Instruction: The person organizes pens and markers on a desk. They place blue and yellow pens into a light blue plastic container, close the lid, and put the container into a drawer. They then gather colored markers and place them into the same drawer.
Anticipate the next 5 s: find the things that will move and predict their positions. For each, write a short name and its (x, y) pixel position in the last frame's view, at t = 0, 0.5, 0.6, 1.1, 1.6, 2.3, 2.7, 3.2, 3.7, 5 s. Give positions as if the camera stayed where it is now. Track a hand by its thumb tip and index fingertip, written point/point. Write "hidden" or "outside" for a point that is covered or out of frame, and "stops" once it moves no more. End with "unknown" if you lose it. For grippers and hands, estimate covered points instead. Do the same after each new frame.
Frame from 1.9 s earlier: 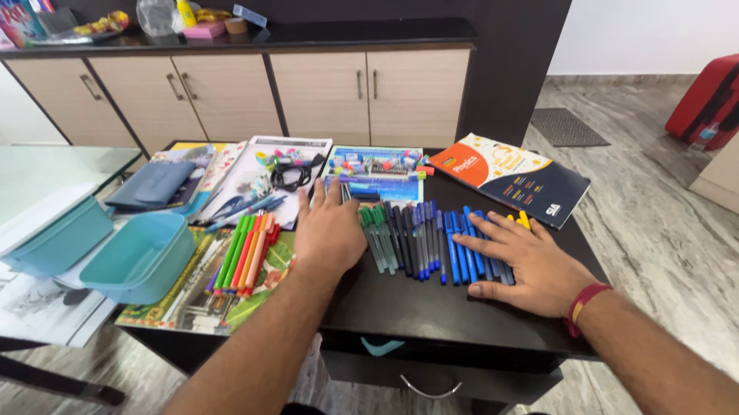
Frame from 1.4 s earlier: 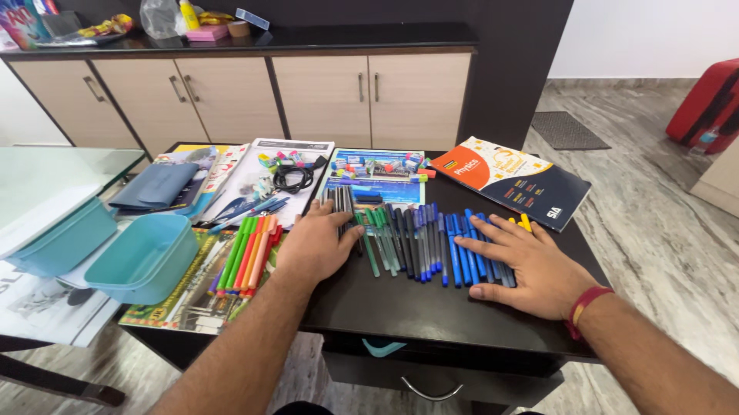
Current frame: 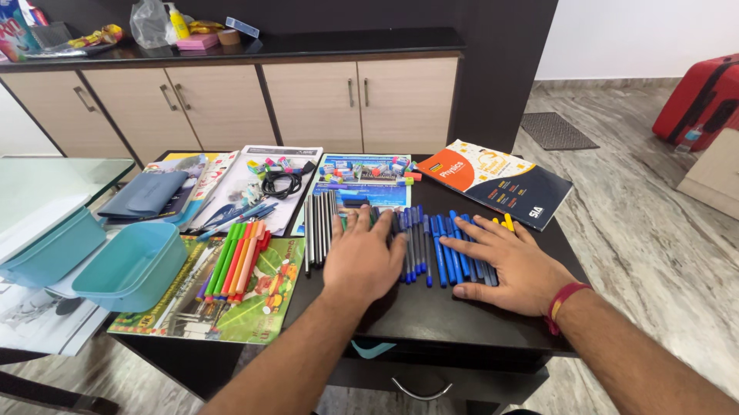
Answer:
left hand: (402, 237)/(384, 208) (427, 252)/(416, 219) (427, 251)/(416, 217) (445, 301)/(436, 239) (440, 299)/(439, 237) (438, 291)/(441, 246) (441, 284)/(423, 225) (444, 292)/(428, 221) (417, 296)/(408, 237) (357, 383)/(350, 372)
right hand: (454, 295)/(438, 240) (455, 288)/(443, 235) (457, 288)/(444, 234) (460, 299)/(444, 242) (459, 296)/(446, 235) (460, 294)/(451, 231) (459, 292)/(453, 228) (461, 291)/(456, 227) (473, 280)/(479, 233) (382, 399)/(380, 383)

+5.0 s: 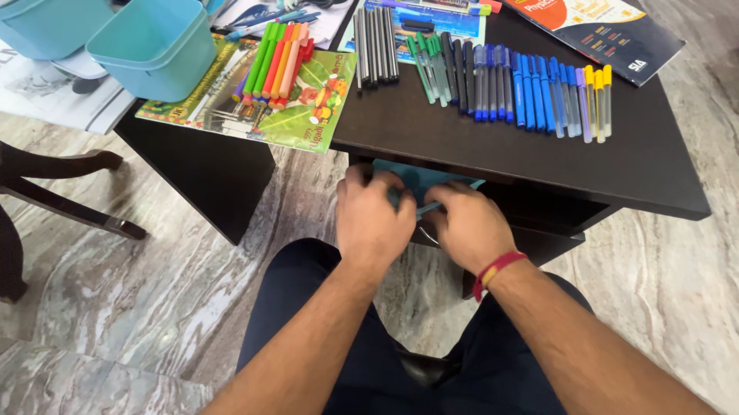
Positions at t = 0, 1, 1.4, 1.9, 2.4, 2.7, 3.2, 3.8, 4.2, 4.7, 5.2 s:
light blue plastic container: (423, 184) outside (436, 40) (510, 54) (501, 54) (499, 51) (486, 60) (494, 30) (498, 45) (506, 67) (504, 72)
yellow-capped pen: (607, 100) (607, 100) (605, 98) (602, 94) (620, 99) (632, 88) (474, 50) stops
yellow-capped pen: (599, 106) (599, 106) (599, 106) (599, 106) (599, 106) (599, 106) (602, 100) (605, 93) (608, 96) (612, 90) (642, 51)
left hand: (407, 199)/(398, 191) outside (401, 16)/(399, 6) (481, 33)/(466, 8) (460, 18)/(463, 10) (453, 21)/(456, 7) (451, 25)/(440, 5) (448, 39)/outside (462, 45)/outside (463, 31)/(454, 7) (461, 37)/(443, 4)
right hand: (429, 216)/(428, 203) (441, 16)/(426, 8) (572, 34)/outside (613, 86)/(622, 84) (620, 93)/(625, 87) (626, 80)/(637, 65) outside (612, 79)/(619, 68) (610, 82)/(619, 69) (606, 83)/(615, 74) (634, 28)/(634, 15)

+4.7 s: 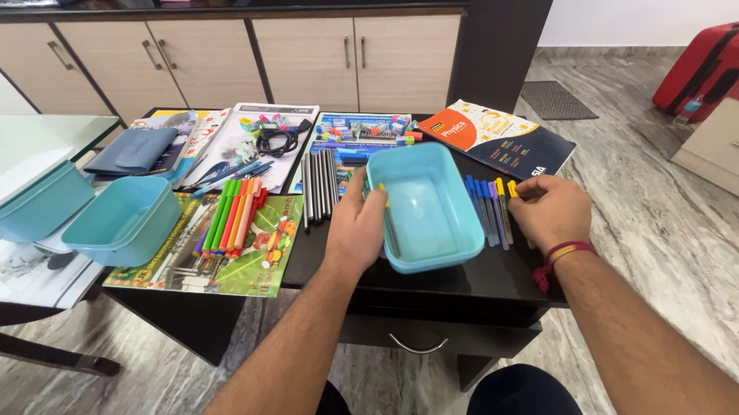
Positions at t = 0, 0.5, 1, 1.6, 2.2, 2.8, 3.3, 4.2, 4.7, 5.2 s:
light blue plastic container: (424, 207) (422, 211) (417, 207) (411, 205) (411, 202) (408, 204) (405, 198) (412, 200) (412, 206) (403, 205)
yellow-capped pen: (520, 207) (522, 187) (384, 221) stops
yellow-capped pen: (505, 210) (505, 210) (506, 211) (507, 213) (523, 190) (392, 221) stops
purple-capped pen: (499, 214) (499, 214) (499, 214) (499, 214) (499, 214) (498, 214) (497, 213) (470, 184) (425, 215) (432, 205)
left hand: (379, 191)/(373, 168) (379, 195)/(365, 167) (370, 192)/(366, 171) (364, 187)/(368, 169) (364, 191)/(363, 172) (362, 189)/(364, 170) (358, 190)/(372, 166) (374, 198)/(360, 169) stops
right hand: (514, 201)/(519, 193) (515, 168)/(513, 158) (428, 148)/(427, 142) (514, 207)/(521, 199) (518, 177)/(516, 171) (459, 153)/(457, 149) (502, 208)/(513, 202) (465, 166)/(463, 153) (427, 201)/(432, 189) (413, 225)/(411, 216)

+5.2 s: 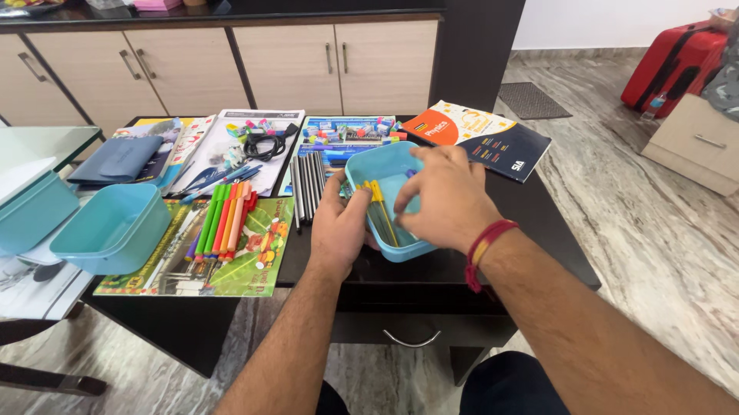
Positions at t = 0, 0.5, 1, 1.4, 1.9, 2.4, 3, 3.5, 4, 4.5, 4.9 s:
blue-capped clear pen: hidden (474, 205) (494, 191) (408, 172) (396, 212) stops
blue-capped clear pen: hidden (470, 207) (470, 207) (470, 207) (470, 207) (494, 192) (402, 209) (397, 202) (397, 202) (397, 202) hidden
blue-capped clear pen: hidden (462, 204) (462, 204) (462, 204) (462, 204) (462, 204) (462, 204) (462, 204) (482, 191) (497, 199) (403, 207)
right hand: (406, 220)/(403, 212) (478, 205)/(486, 200) (497, 203)/(493, 188) (418, 187)/(411, 173) (499, 184)/(500, 185) (495, 206)/(494, 190) (417, 182)/(416, 177) (470, 203)/(480, 194) (481, 209)/(474, 199) (508, 210)/(486, 200) (440, 181)/(426, 167)

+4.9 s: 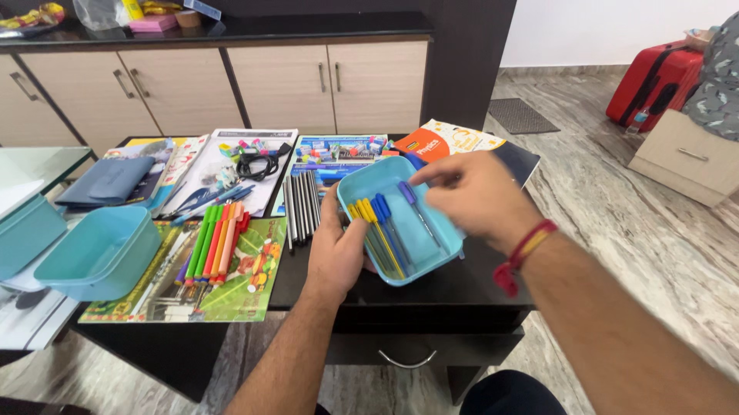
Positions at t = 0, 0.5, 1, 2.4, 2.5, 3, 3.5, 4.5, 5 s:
light blue plastic container: (400, 220) (398, 222) (397, 222) (393, 219) (388, 219) (371, 221) (370, 228) stops
blue-capped clear pen: (453, 222) (453, 222) (469, 216) (397, 216) (397, 216) (397, 216) hidden hidden hidden
solid blue pen: hidden hidden (448, 217) (456, 211) (459, 210) (473, 193) (392, 227) stops
solid blue pen: hidden hidden hidden (444, 221) (444, 221) (444, 221) (444, 221) (442, 209) (459, 207)
left hand: (366, 210)/(346, 179) (359, 219)/(350, 187) (355, 219)/(350, 189) (351, 213)/(342, 182) (345, 208)/(334, 178) (329, 213)/(324, 185) (328, 216)/(321, 187) stops
right hand: (431, 196)/(417, 182) (468, 198)/(468, 195) (466, 223)/(466, 204) (460, 219)/(465, 202) (459, 221)/(464, 204) (471, 197)/(469, 187) (414, 173)/(418, 169) (435, 215)/(440, 203) (457, 216)/(460, 199)

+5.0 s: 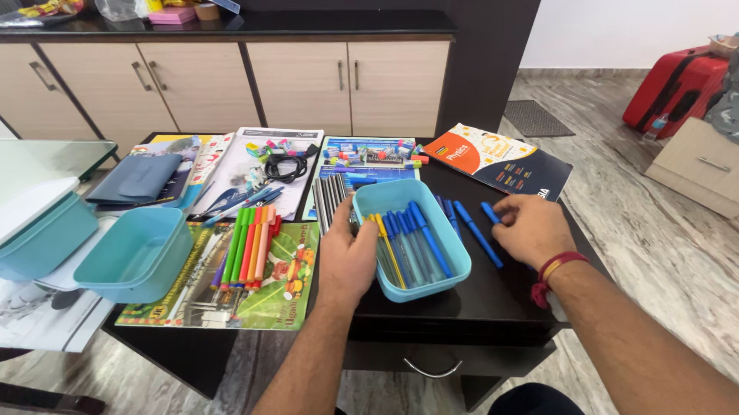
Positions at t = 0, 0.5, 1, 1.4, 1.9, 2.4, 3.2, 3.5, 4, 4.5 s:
solid blue pen: (494, 219) (423, 244) (423, 244) hidden hidden hidden hidden hidden hidden hidden
solid blue pen: (478, 234) (478, 234) (499, 216) (489, 198) (426, 245) stops
solid blue pen: (453, 218) (453, 218) (453, 218) (453, 218) (453, 218) (463, 213) (466, 220) (486, 222) (436, 240) (436, 240)
dark blue-capped pen: hidden hidden (451, 209) (451, 209) (451, 209) (451, 209) (451, 209) (451, 209) (451, 209) (464, 217)
right hand: (495, 229)/(497, 212) (458, 188)/(465, 184) (491, 227)/(491, 207) (487, 210)/(484, 194) (474, 206)/(472, 201) (465, 227)/(464, 215) (467, 231)/(465, 218) (476, 210)/(471, 194) (471, 204)/(471, 203) (467, 229)/(467, 211)

